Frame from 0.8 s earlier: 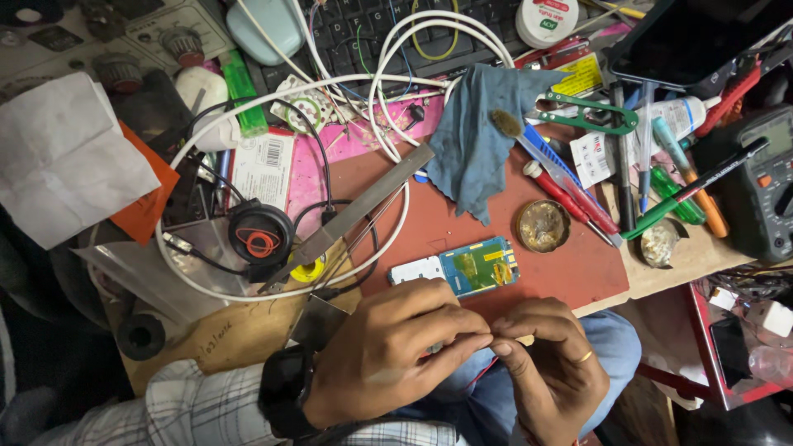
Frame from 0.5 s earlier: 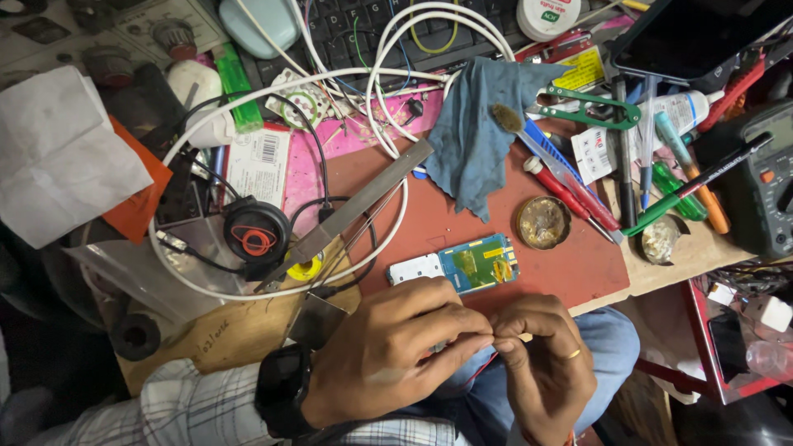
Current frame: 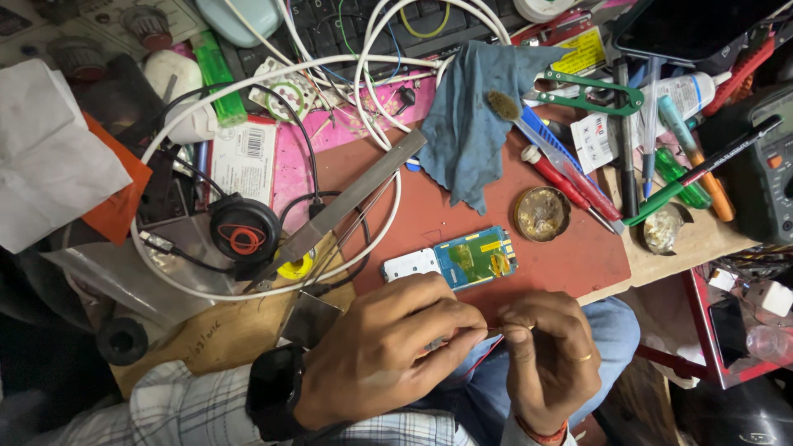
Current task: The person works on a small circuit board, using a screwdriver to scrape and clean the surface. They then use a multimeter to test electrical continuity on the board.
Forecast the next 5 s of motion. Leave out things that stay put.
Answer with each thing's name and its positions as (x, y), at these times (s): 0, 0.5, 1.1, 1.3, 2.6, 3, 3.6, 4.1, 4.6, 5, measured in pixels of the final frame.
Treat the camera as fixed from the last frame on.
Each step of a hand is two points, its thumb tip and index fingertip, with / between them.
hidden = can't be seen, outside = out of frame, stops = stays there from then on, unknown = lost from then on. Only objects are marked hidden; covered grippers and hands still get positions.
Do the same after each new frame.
soldering iron with orange and yellow handle: hidden hidden hidden hidden hidden (639, 438) (610, 428) (607, 429) (613, 422) (670, 440)
thin red wire: (483, 356) (480, 360) (485, 359) (443, 371) hidden hidden hidden hidden hidden hidden
left hand: (474, 344)/(474, 326) (474, 341)/(471, 327) (470, 335)/(467, 322) (445, 310)/(441, 297) (424, 314)/(426, 290) (433, 313)/(425, 305) (434, 310)/(421, 312) (439, 313)/(425, 312) (436, 313)/(426, 303) (434, 312)/(428, 286)
right hand: (508, 317)/(519, 314) (491, 325)/(510, 318) (516, 317)/(528, 317) (720, 320)/(719, 321) (693, 399)/(699, 390) (692, 412)/(698, 406) (653, 413)/(671, 395) (659, 393)/(691, 389) (668, 398)/(711, 408) (702, 420)/(716, 419)

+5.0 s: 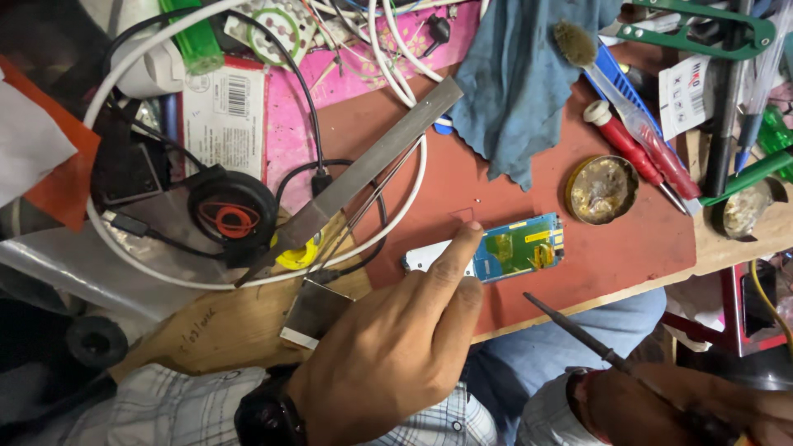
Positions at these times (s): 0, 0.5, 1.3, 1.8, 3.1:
soldering iron with orange and yellow handle: (696, 421) (742, 394) (750, 345) (744, 331) (773, 311)
right hand: (736, 405)/(752, 404) (777, 387)/outside outside outside outside

